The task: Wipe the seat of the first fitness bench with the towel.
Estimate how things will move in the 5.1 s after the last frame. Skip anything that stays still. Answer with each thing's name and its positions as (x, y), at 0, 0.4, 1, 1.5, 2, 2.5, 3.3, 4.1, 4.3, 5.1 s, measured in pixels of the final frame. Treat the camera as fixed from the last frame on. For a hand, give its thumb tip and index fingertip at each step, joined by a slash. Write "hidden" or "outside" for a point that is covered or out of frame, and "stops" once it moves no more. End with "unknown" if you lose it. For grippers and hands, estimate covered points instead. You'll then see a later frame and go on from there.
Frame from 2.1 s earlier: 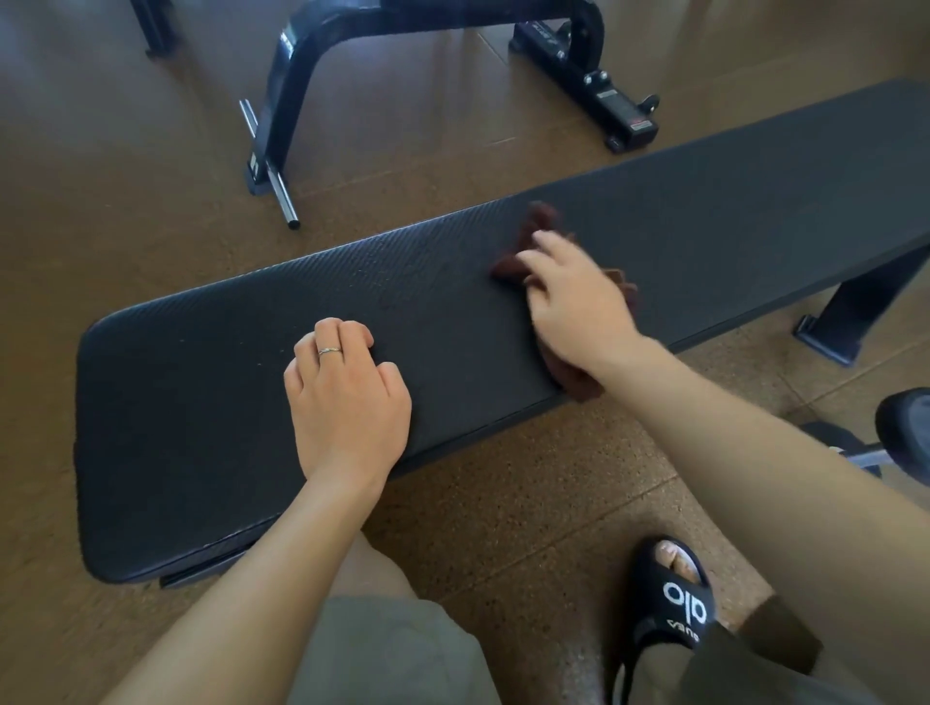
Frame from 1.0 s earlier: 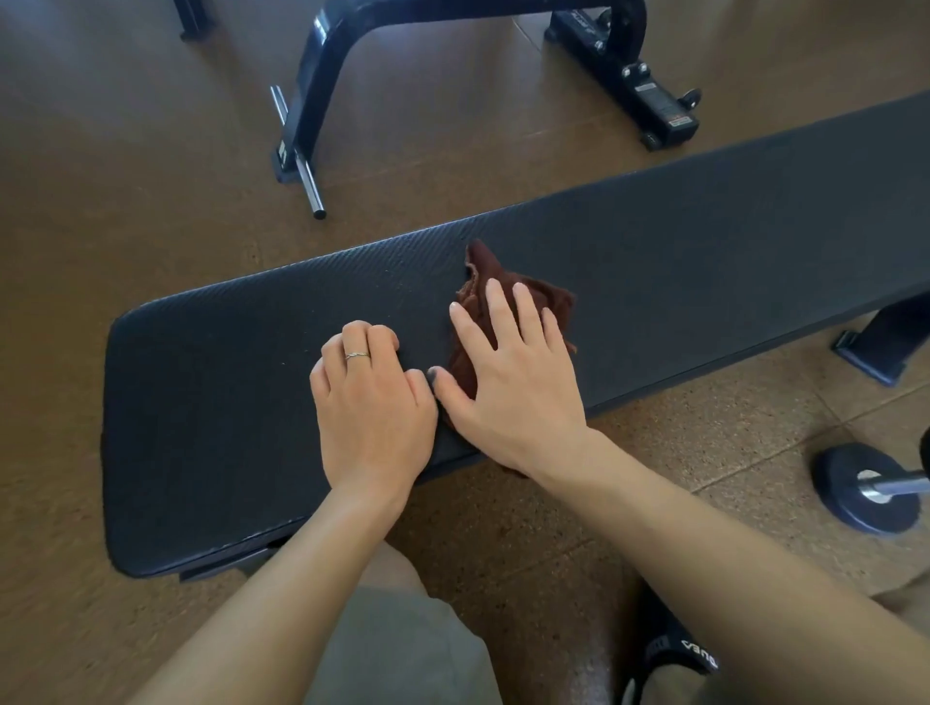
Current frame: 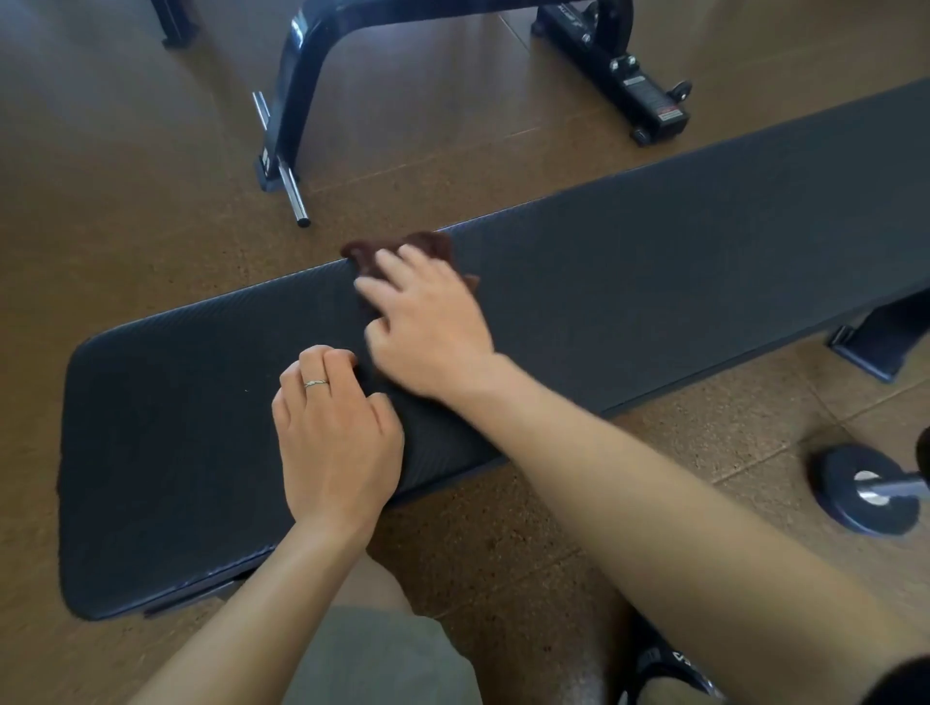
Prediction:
brown towel: (414, 291) (574, 252) (619, 298) (615, 312) (578, 324) (373, 320) (512, 316) (507, 330) (385, 426) (520, 257)
left hand: (357, 402)/(350, 376) (359, 404)/(355, 377) (362, 403)/(356, 378) (361, 405)/(355, 377) (362, 401)/(358, 375) (354, 404)/(346, 382) (353, 409)/(344, 386) (263, 464)/(259, 428) (261, 468)/(258, 428) (260, 459)/(256, 451)
right hand: (384, 320)/(374, 286) (548, 246)/(557, 197) (599, 301)/(610, 265) (599, 301)/(615, 264) (571, 314)/(578, 279) (347, 322)/(328, 281) (514, 311)/(491, 278) (489, 334)/(490, 295) (356, 459)/(345, 399) (506, 229)/(498, 219)

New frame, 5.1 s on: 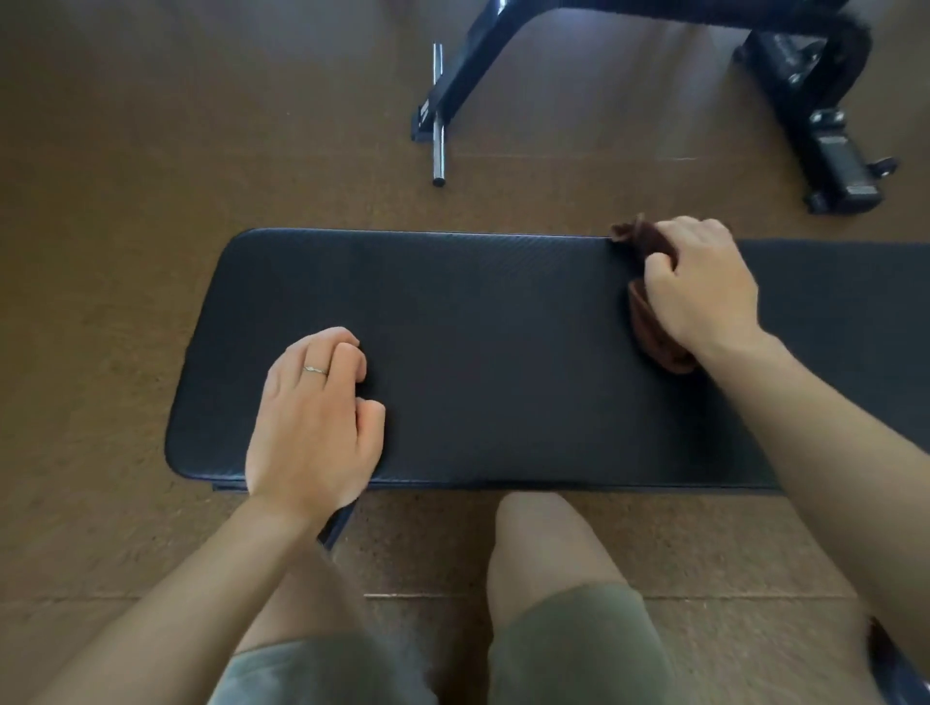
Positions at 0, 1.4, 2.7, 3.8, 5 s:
brown towel: (661, 294) (364, 357) (279, 451) (250, 312) (272, 288)
left hand: (357, 395)/(354, 386) (180, 385)/(202, 351) (109, 417)/(203, 396) (135, 379)/(164, 348) (155, 385)/(184, 351)
right hand: (663, 261)/(655, 247) (326, 362)/(322, 315) (315, 499)/(268, 487) (188, 284)/(199, 273) (215, 267)/(225, 250)

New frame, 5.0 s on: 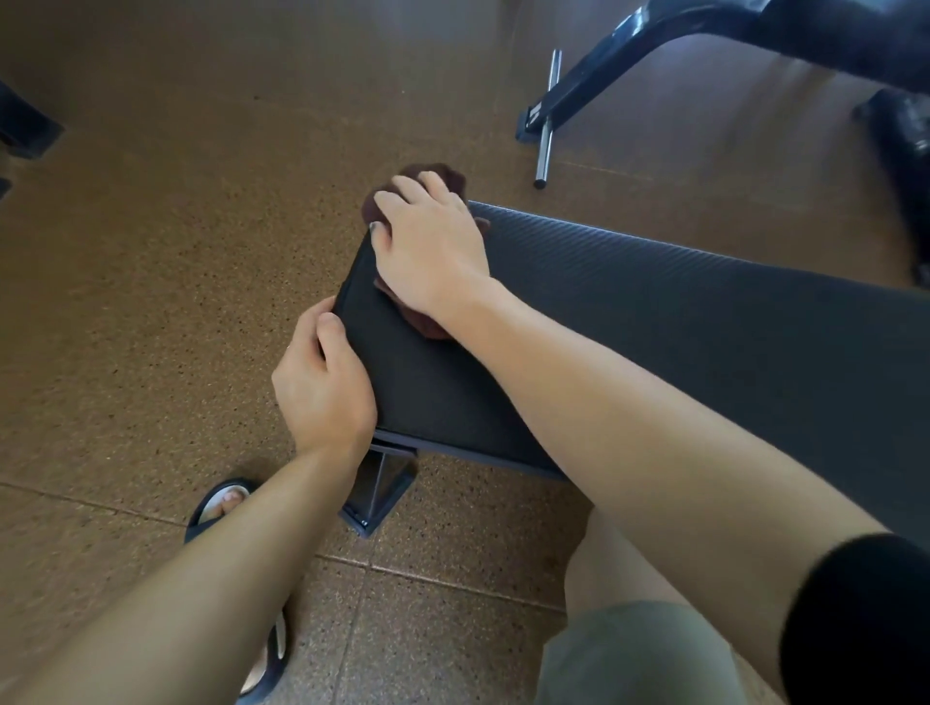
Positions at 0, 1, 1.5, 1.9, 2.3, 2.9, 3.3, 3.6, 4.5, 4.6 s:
brown towel: (421, 250) (440, 347) (428, 390) (359, 382) (444, 422) (434, 397) (534, 263) (625, 283) (559, 289) (605, 300)
left hand: (315, 319)/(337, 294) (313, 315)/(353, 300) (298, 314)/(353, 309) (263, 315)/(344, 317) (264, 310)/(342, 310) (290, 309)/(354, 310) (293, 305)/(349, 301) (297, 304)/(349, 303) (286, 296)/(352, 303) (289, 299)/(353, 307)
right hand: (382, 218)/(385, 204) (434, 324)/(418, 305) (435, 399)/(406, 374) (351, 416)/(324, 398) (471, 472)/(433, 457) (416, 400)/(395, 369) (527, 232)/(520, 224) (608, 235)/(604, 256) (557, 254)/(545, 244) (610, 265)/(608, 259)

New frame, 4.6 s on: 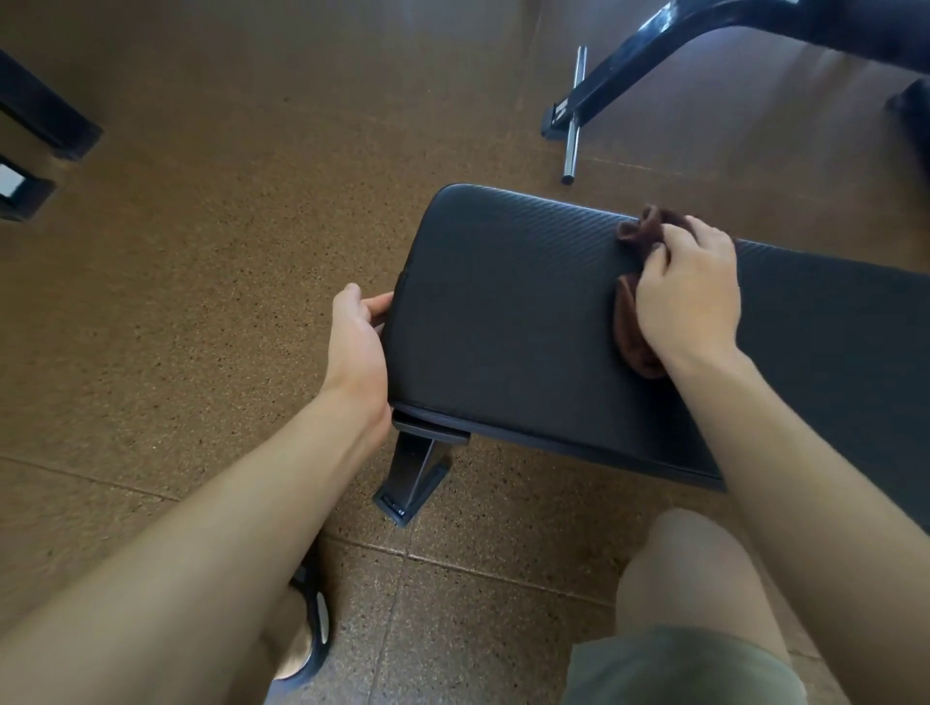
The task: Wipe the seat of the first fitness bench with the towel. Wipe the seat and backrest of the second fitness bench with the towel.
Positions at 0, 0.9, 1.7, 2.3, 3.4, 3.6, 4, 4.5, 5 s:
brown towel: (654, 291) (333, 104) hidden hidden outside outside outside outside outside
left hand: (353, 288)/(409, 297) outside/(300, 45) unknown
right hand: (662, 255)/(657, 250) (360, 45)/(324, 36) unknown

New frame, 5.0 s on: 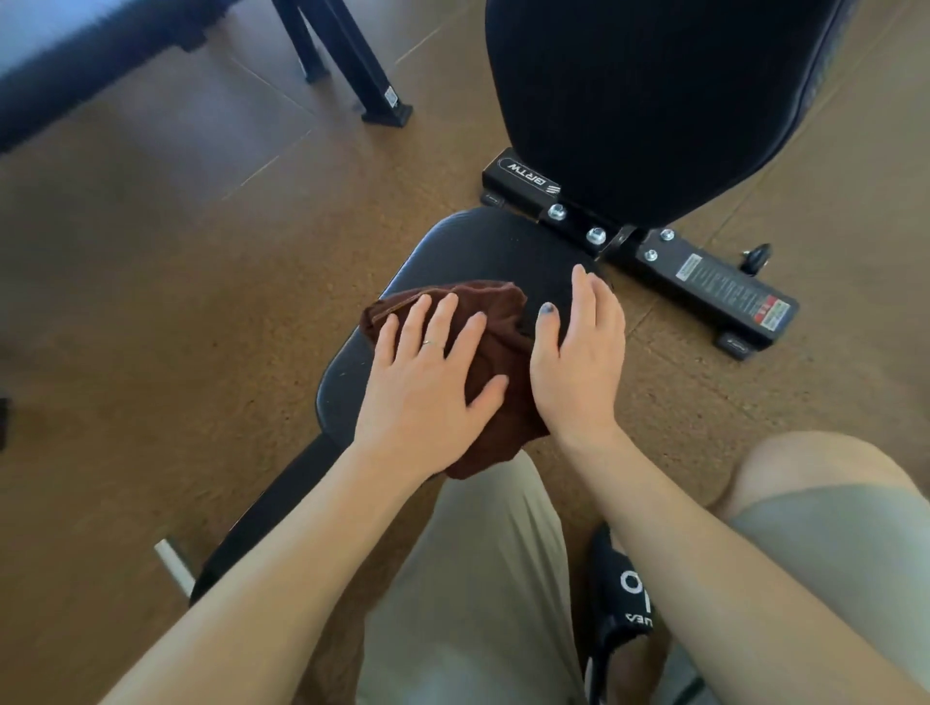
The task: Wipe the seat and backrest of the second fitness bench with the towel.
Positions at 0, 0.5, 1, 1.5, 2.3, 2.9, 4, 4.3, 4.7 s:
brown towel: (465, 371) (428, 381) (408, 411) (380, 403) (457, 276) (552, 280) (578, 271) (520, 247) (492, 326)
left hand: (499, 372)/(473, 319) (466, 361)/(447, 306) (426, 387)/(412, 343) (369, 376)/(350, 334) (467, 245)/(457, 211) (581, 265)/(581, 242) (620, 246)/(582, 249) (542, 219)/(513, 212) (526, 302)/(505, 267)
right hand: (556, 306)/(584, 272) (541, 315)/(564, 282) (572, 304)/(614, 273) (570, 302)/(611, 272) (579, 300)/(599, 269) (642, 292)/(607, 272) (652, 325)/(614, 336) (617, 297)/(585, 322) (619, 285)/(585, 315)

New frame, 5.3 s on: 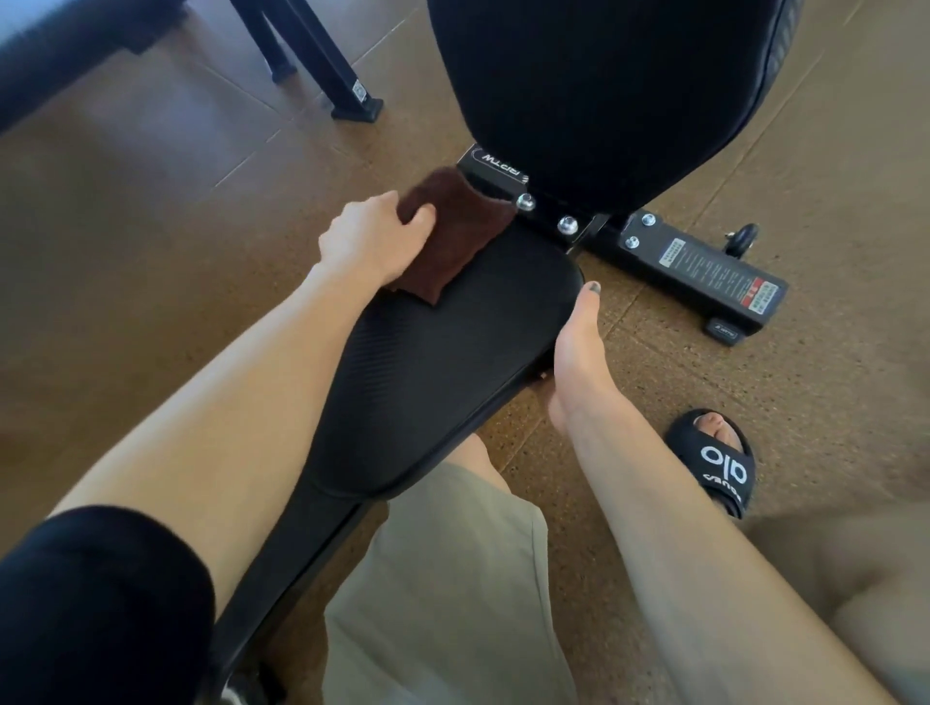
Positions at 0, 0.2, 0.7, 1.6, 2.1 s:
brown towel: (433, 235) (373, 313) (349, 449) (446, 391) (551, 292)
left hand: (434, 204)/(411, 228) (361, 287)/(339, 318) (370, 443)/(326, 406) (481, 413)/(487, 343) (611, 279)/(596, 255)
right hand: (584, 285)/(568, 321) (584, 279)/(571, 309) (575, 282)/(582, 314) (615, 277)/(543, 313) (708, 257)/(654, 275)

